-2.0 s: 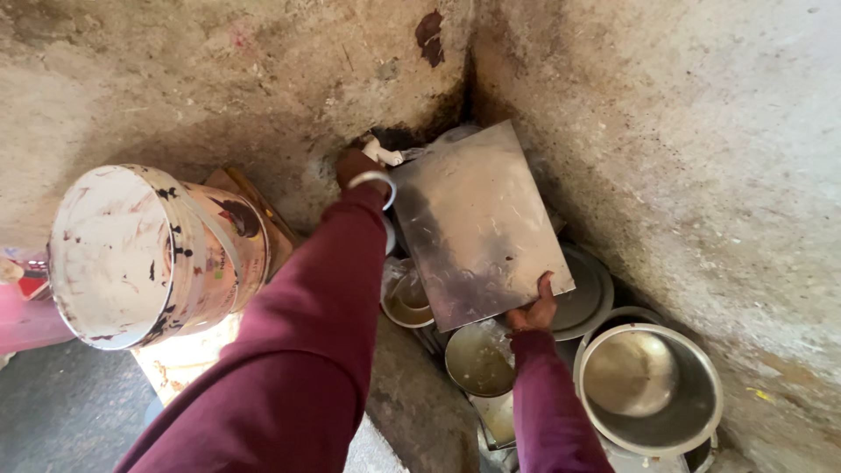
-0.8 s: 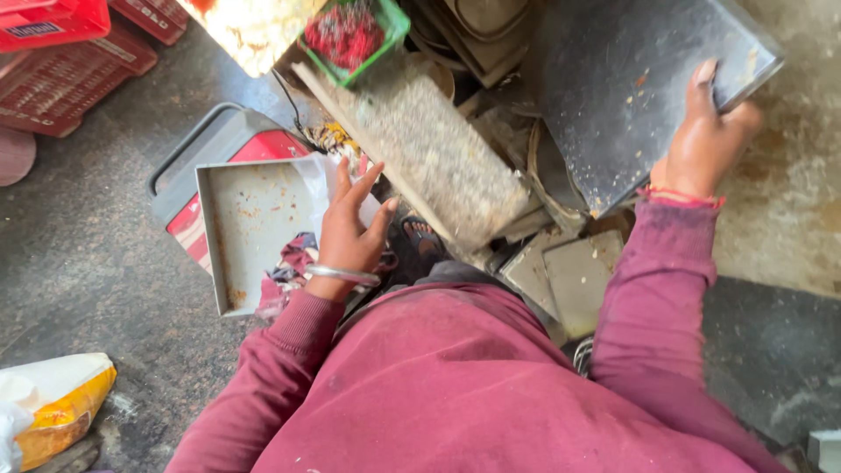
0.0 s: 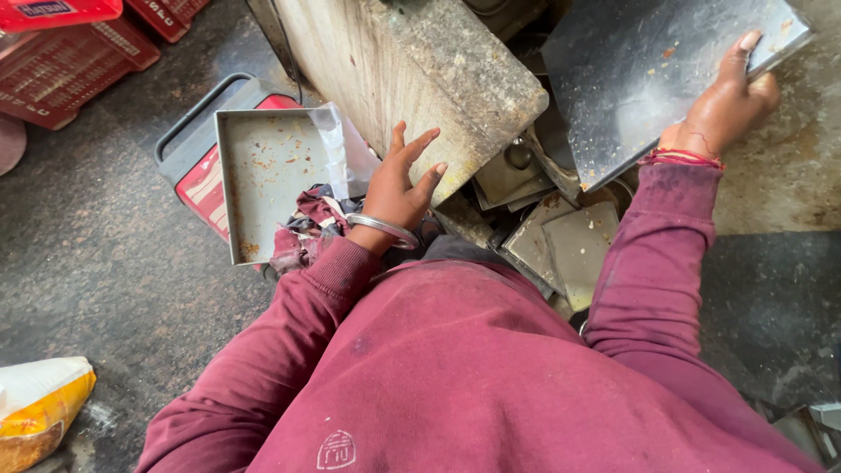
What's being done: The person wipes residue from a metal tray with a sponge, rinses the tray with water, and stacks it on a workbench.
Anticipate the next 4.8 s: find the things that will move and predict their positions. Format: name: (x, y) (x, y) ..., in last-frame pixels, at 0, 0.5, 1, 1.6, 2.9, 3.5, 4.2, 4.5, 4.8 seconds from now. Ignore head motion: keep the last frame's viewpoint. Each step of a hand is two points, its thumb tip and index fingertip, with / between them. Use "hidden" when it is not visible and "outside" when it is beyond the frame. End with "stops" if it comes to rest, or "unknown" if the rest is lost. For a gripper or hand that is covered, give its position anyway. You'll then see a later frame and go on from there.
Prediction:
large rectangular steel tray: (657, 68) (662, 54) (668, 21) (503, 86) (456, 87) (474, 87) (471, 79) (488, 86) (485, 84)
red scrubbing sponge: outside outside outside outside (522, 22) outside (454, 29) (420, 65) (526, 15)
left hand: (442, 169)/(435, 129) (434, 157)/(424, 116) (438, 153)/(427, 111) (429, 172)/(431, 148) (389, 137)/(333, 103) (391, 133)/(335, 94) (381, 91)/(323, 22) (393, 101)/(347, 51) (394, 113)/(355, 69)
right hand: (756, 33)/(730, 53) (764, 16)/(731, 56) outside/(732, 36) (408, 109)/(399, 89) (518, 9)/outside (453, 12)/outside (462, 27)/(450, 16) (436, 41)/(421, 40) outside

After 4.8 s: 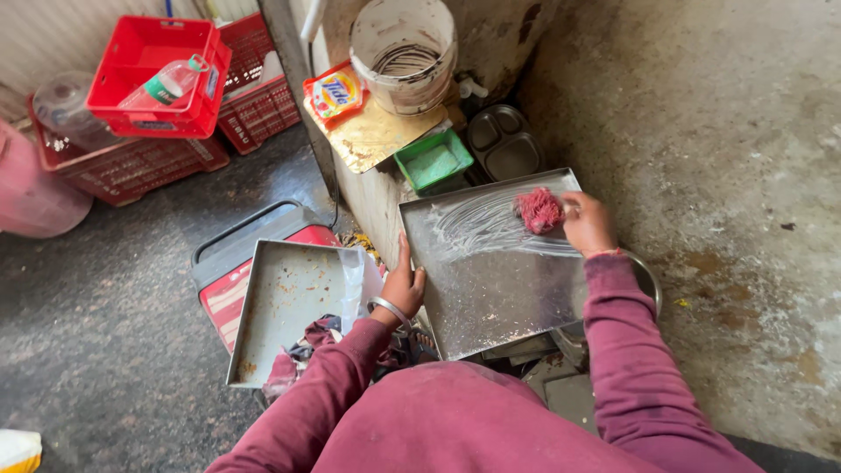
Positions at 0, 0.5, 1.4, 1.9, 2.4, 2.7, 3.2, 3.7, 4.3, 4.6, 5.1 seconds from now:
large rectangular steel tray: (501, 263) (507, 257) (497, 264) (513, 261) (519, 258) (517, 267) (517, 257) (514, 252) (512, 251) (516, 245) (510, 244)
red scrubbing sponge: (539, 210) (516, 199) (520, 199) (405, 228) (407, 213) (432, 289) (443, 288) (446, 300) (517, 314) (458, 344) (584, 287)
left hand: (420, 272)/(394, 234) (417, 271)/(391, 234) (413, 270)/(387, 231) (419, 273)/(393, 236) (424, 278)/(397, 236) (417, 261)/(391, 226) (423, 258)/(400, 229) (419, 256)/(396, 230) (435, 264)/(406, 249) (438, 272)/(418, 252) (430, 267)/(409, 249)
right hand: (557, 205)/(559, 190) (524, 198)/(510, 208) (532, 215)/(513, 206) (422, 237)/(403, 222) (409, 228)/(408, 219) (452, 304)/(430, 294) (460, 304)/(438, 294) (459, 324)/(440, 311) (531, 330)/(510, 323) (465, 368)/(451, 349) (595, 291)/(572, 292)

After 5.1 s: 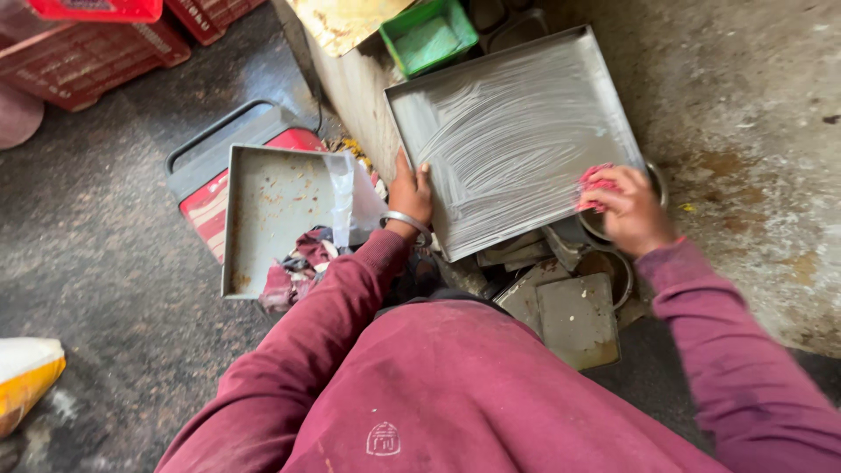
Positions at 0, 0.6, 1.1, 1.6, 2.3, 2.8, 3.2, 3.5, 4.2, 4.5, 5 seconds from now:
large rectangular steel tray: (514, 142) (514, 148) (517, 151) (517, 151) (516, 155) (517, 163) (511, 162) (514, 175) (517, 181) (522, 178) (517, 166)
red scrubbing sponge: (595, 188) (572, 209) (567, 217) (569, 216) (486, 194) (577, 106) (614, 205) (610, 165) (560, 107) (470, 102) (556, 202)
left hand: (422, 164)/(400, 143) (422, 161)/(401, 138) (420, 159)/(403, 139) (419, 159)/(402, 138) (422, 158)/(398, 130) (422, 157)/(395, 127) (424, 160)/(395, 118) (433, 165)/(406, 117) (429, 169)/(402, 121) (428, 174)/(396, 127) (432, 204)/(404, 161)
right hand: (602, 196)/(577, 196) (573, 221)/(555, 222) (566, 219)/(554, 216) (569, 224)/(550, 215) (489, 220)/(480, 204) (565, 122)/(577, 94) (617, 226)/(611, 198) (629, 187)/(610, 155) (555, 118)/(545, 111) (471, 100)/(465, 102) (558, 205)/(547, 202)

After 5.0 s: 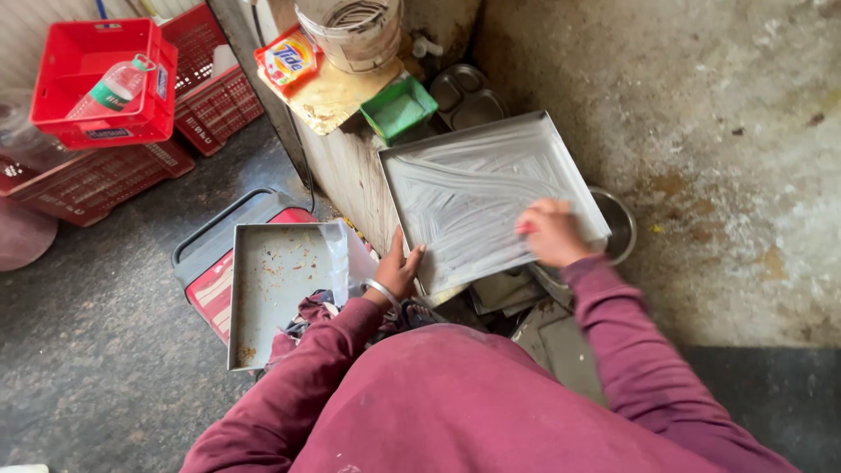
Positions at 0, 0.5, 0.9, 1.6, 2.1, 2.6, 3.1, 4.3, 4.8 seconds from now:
large rectangular steel tray: (489, 204) (504, 203) (538, 192) (602, 160) (569, 170) (561, 168) (571, 173) (594, 123) (493, 119)
red scrubbing sponge: (528, 226) (578, 255) (622, 252) (544, 128) (621, 92) (643, 80) (688, 73) outside outside
left hand: (423, 248)/(394, 217) (429, 249)/(460, 228) (499, 225)/(516, 208) (506, 193)/(511, 186) (498, 190)/(520, 161) (488, 190)/(506, 155) (497, 192)/(508, 169) (452, 158)/(457, 119) outside/(433, 9)
right hand: (531, 228)/(520, 228) (590, 254)/(599, 233) (670, 258)/(673, 214) (534, 121)/(527, 90) (636, 76)/(617, 90) (645, 72)/(630, 76) (702, 59)/(678, 68) outside outside

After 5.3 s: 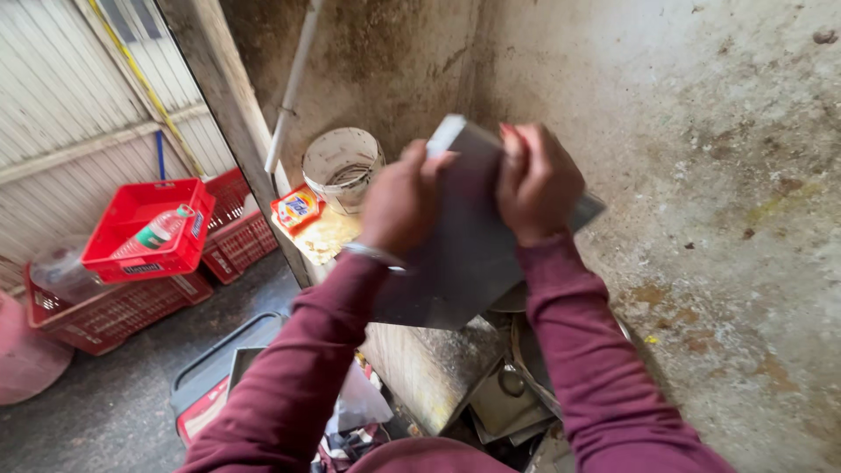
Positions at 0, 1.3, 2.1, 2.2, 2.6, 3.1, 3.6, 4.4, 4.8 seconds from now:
large rectangular steel tray: (460, 230) (440, 197) (432, 190) (437, 186) (399, 199) (392, 205) (389, 210) (381, 208) (383, 194)
red scrubbing sponge: (510, 134) (540, 153) (556, 202) (558, 194) (467, 274) (494, 196) (463, 210) (437, 276) (427, 277)
left hand: (441, 158)/(430, 159) (413, 152)/(382, 164) (395, 132)/(372, 146) (398, 131)/(375, 145) (326, 166)/(321, 179) (307, 184)/(305, 187) (317, 181)/(306, 191) (316, 175)/(301, 192) (323, 164)/(310, 180)
right hand: (523, 137)/(520, 140) (548, 151)/(536, 167) (548, 197)/(549, 208) (561, 191)/(555, 195) (459, 268)/(473, 259) (496, 189)/(492, 182) (455, 224)/(474, 197) (405, 291)/(432, 271) (406, 287)/(431, 266)

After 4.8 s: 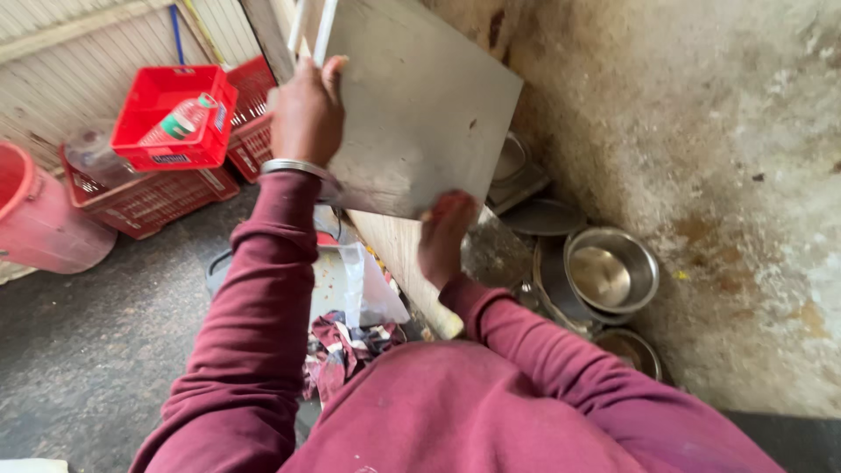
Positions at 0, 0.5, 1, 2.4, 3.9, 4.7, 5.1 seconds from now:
large rectangular steel tray: (410, 105) (398, 122) (386, 127) (399, 128) (396, 158) (438, 156) (392, 149)
red scrubbing sponge: (452, 206) (469, 175) (454, 160) (411, 13) (509, 88) (530, 60) (457, 199)
left hand: (340, 62)/(325, 82) (327, 90)/(314, 111) (319, 101)/(297, 116) (290, 97)/(315, 84) (344, 123)/(340, 159) (392, 115)/(403, 98) (371, 128)/(333, 109)
right hand: (428, 215)/(457, 195) (451, 173)/(457, 156) (422, 169)/(426, 143) (390, 23)/outside (504, 82)/(515, 48) (533, 53)/(524, 42) (445, 211)/(449, 180)

